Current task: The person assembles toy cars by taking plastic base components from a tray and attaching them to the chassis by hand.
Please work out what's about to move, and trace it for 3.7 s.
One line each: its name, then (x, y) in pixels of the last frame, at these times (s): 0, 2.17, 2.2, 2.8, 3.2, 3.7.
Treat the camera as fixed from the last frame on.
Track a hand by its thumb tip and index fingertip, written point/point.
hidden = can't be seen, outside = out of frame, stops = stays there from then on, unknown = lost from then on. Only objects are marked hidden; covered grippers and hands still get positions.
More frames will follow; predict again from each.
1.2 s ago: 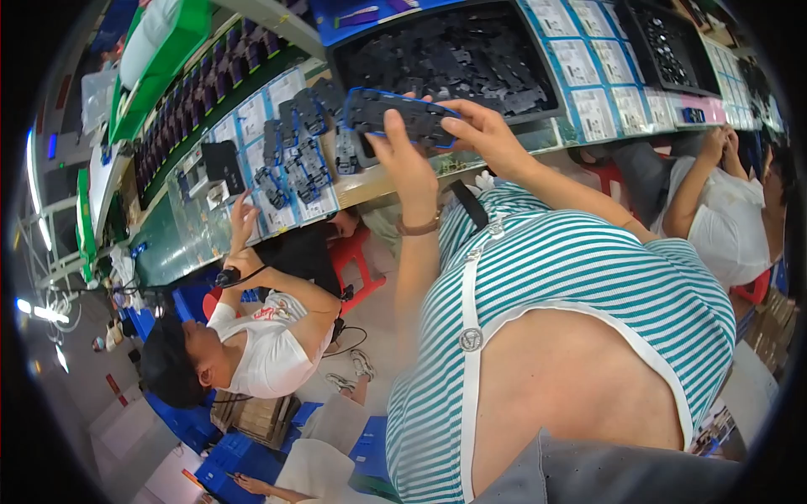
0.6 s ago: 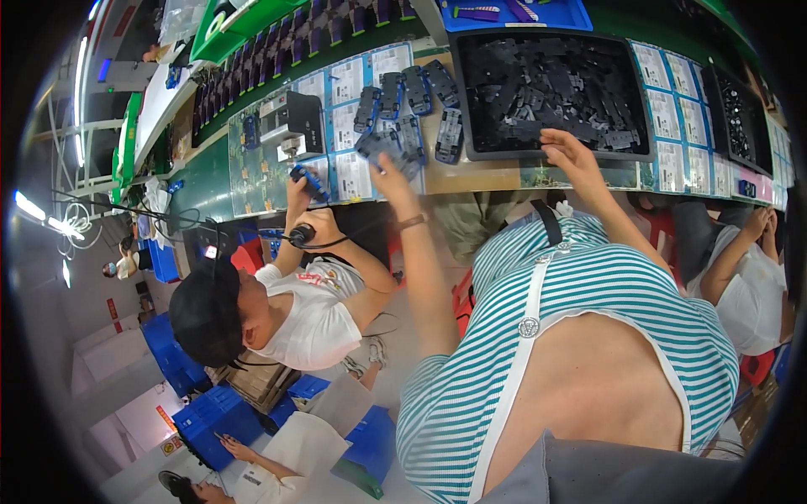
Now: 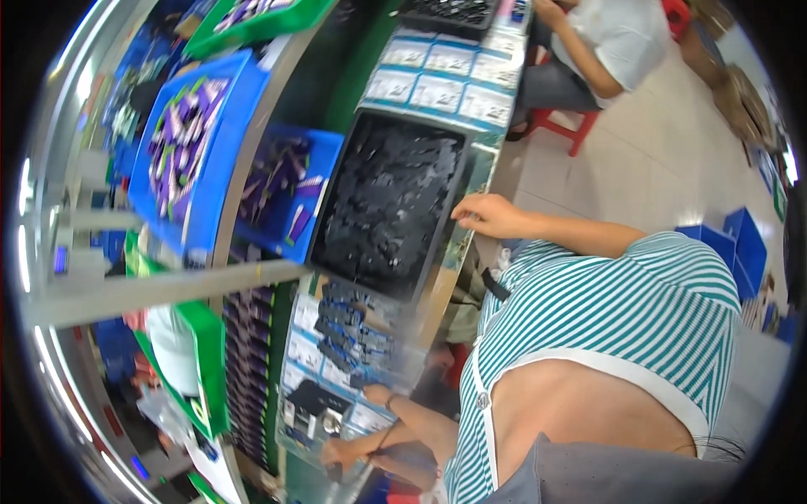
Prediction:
left hand: (361, 382)/(370, 385) (378, 296)/(377, 298) stops
right hand: (463, 224)/(457, 217) (428, 166)/(420, 147) stops

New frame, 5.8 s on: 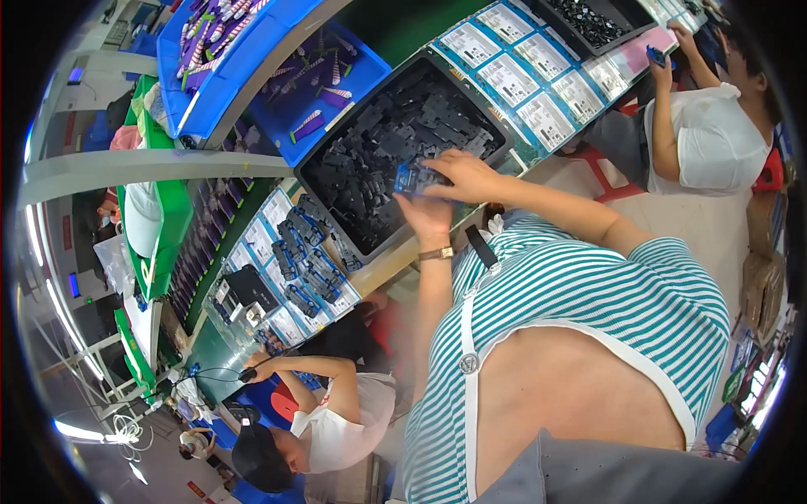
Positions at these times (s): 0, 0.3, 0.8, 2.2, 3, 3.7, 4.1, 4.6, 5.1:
blue toy car body: (420, 180) (402, 211) (371, 231) (360, 241) (353, 263) (334, 271) (327, 278) (328, 284) (338, 276)
black plastic base plate: hidden hidden (400, 107) (354, 257) (354, 267) (334, 271) (329, 276) (330, 283) (340, 274)
left hand: (391, 192)/(417, 165) (368, 217)/(392, 191) (339, 233)/(363, 205) (350, 235)/(346, 215) (342, 255)/(343, 233) (328, 258)/(327, 242) (320, 263)/(318, 248) (324, 267)/(317, 253) (337, 262)/(333, 246)
right hand: (431, 190)/(427, 167) (448, 98)/(426, 90) (409, 100)/(409, 94) (390, 247)/(366, 214) (390, 257)/(381, 229) (372, 263)/(366, 236) (369, 265)/(361, 241) (369, 270)/(361, 243) (376, 264)/(372, 241)

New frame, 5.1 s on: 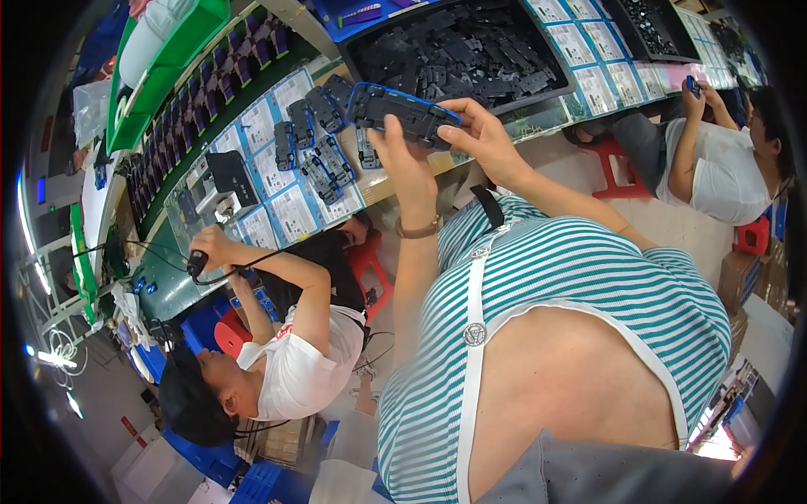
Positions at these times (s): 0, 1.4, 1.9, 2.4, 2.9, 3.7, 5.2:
blue toy car body: (403, 115) (321, 163) (310, 197) stops
black plastic base plate: (403, 117) (321, 163) (310, 197) stops
left hand: (385, 120)/(381, 106) (309, 167)/(302, 166) (303, 199)/(306, 199) (347, 136)/(330, 135) (388, 112)/(371, 113) (376, 118)/(372, 123) (372, 120)/(369, 127)
right hand: (439, 133)/(436, 111) (410, 143)/(406, 118) (452, 114)/(445, 106) (524, 69)/(538, 49) (508, 69)/(520, 51) (516, 71)/(524, 54) (516, 71)/(523, 56)

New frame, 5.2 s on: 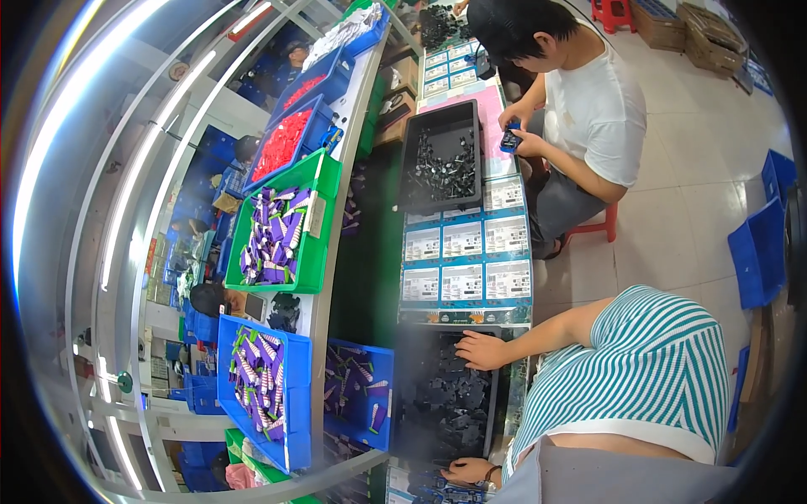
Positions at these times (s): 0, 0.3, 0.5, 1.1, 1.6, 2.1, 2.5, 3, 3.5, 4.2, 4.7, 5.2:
blue toy car body: (512, 139) (512, 139) (512, 139) (512, 139) (461, 299) (464, 284) (443, 401) (443, 454) (450, 467) (453, 489) stops
black plastic base plate: hidden hidden hidden hidden hidden hidden hidden hidden hidden (464, 386) (446, 407) (460, 380)
left hand: (453, 463)/(456, 464) (453, 463)/(456, 464) (453, 466)/(455, 468) (454, 461)/(456, 461) (455, 462)/(455, 463) (448, 468)/(444, 476) (444, 431)/(447, 396) (455, 451)/(454, 415) (462, 464)/(459, 433) (457, 484)/(454, 461) stops

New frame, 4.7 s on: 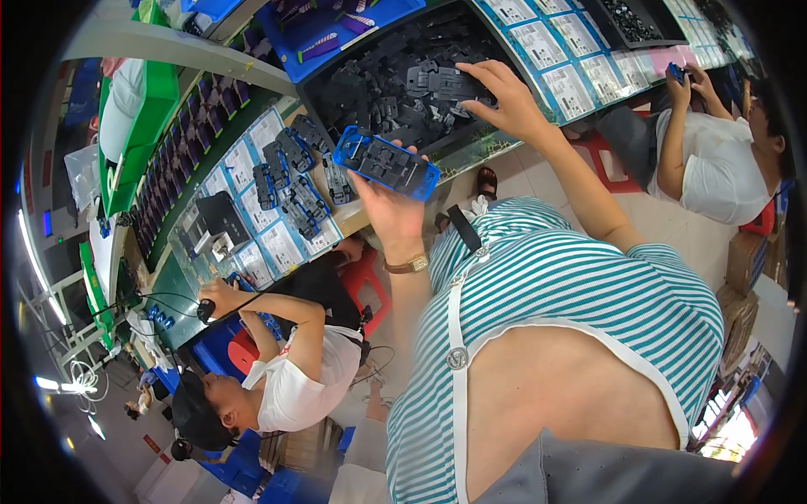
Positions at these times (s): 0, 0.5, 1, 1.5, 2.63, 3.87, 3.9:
blue toy car body: (386, 164) (384, 168) (382, 162) (371, 159) (363, 150) (360, 166) (359, 167)
black plastic base plate: hidden hidden hidden (453, 73) (367, 149) (361, 164) (360, 165)
left hand: (346, 172)/(375, 140) (346, 176)/(375, 147) (335, 176)/(368, 141) (322, 181)/(354, 138) (323, 177)/(346, 130) (338, 179)/(346, 147) (338, 179)/(347, 147)
right hand: (467, 105)/(461, 66) (473, 75)/(448, 68) (446, 80)/(456, 54) (454, 89)/(462, 60) (393, 179)/(374, 124) (403, 179)/(385, 154) (404, 177)/(385, 154)

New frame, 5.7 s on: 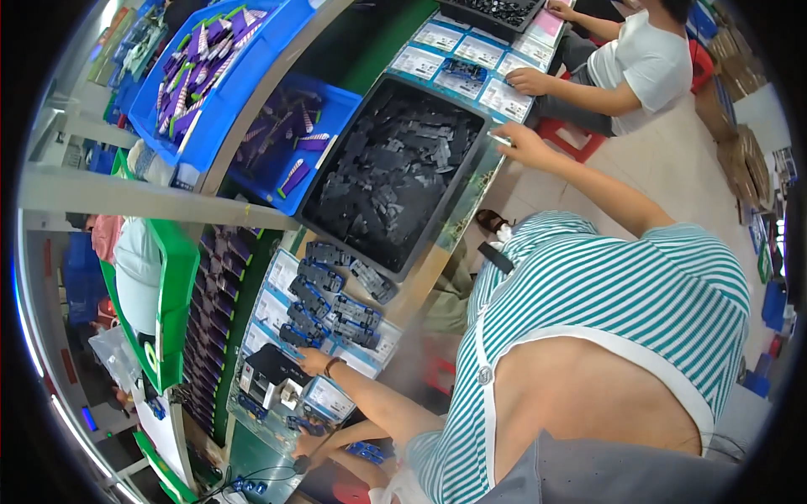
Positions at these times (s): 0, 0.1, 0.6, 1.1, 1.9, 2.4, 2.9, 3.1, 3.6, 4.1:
blue toy car body: (463, 73) (463, 73) (466, 56) (454, 118) (435, 223) (435, 235) (438, 240) (440, 237) (425, 241) (431, 244)
black plastic base plate: hidden hidden hidden hidden (370, 154) (417, 120) (425, 142) (423, 142) (419, 240) (414, 242)
left hand: (296, 342)/(300, 351) (294, 339)/(293, 348) (386, 279)/(384, 274) (419, 191)/(425, 162) (408, 268)/(407, 234) (407, 275)/(408, 242) (408, 279)/(410, 245) (407, 275)/(410, 238) (399, 285)/(392, 242) (411, 262)/(402, 233)
right hand: (501, 150)/(497, 135) (501, 109)/(502, 88) (472, 78)/(467, 55) (463, 160)/(438, 133) (380, 162)/(376, 148) (418, 125)/(410, 121) (430, 148)/(417, 137) (429, 147)/(416, 137) (453, 234)/(423, 219) (447, 242)/(420, 227)

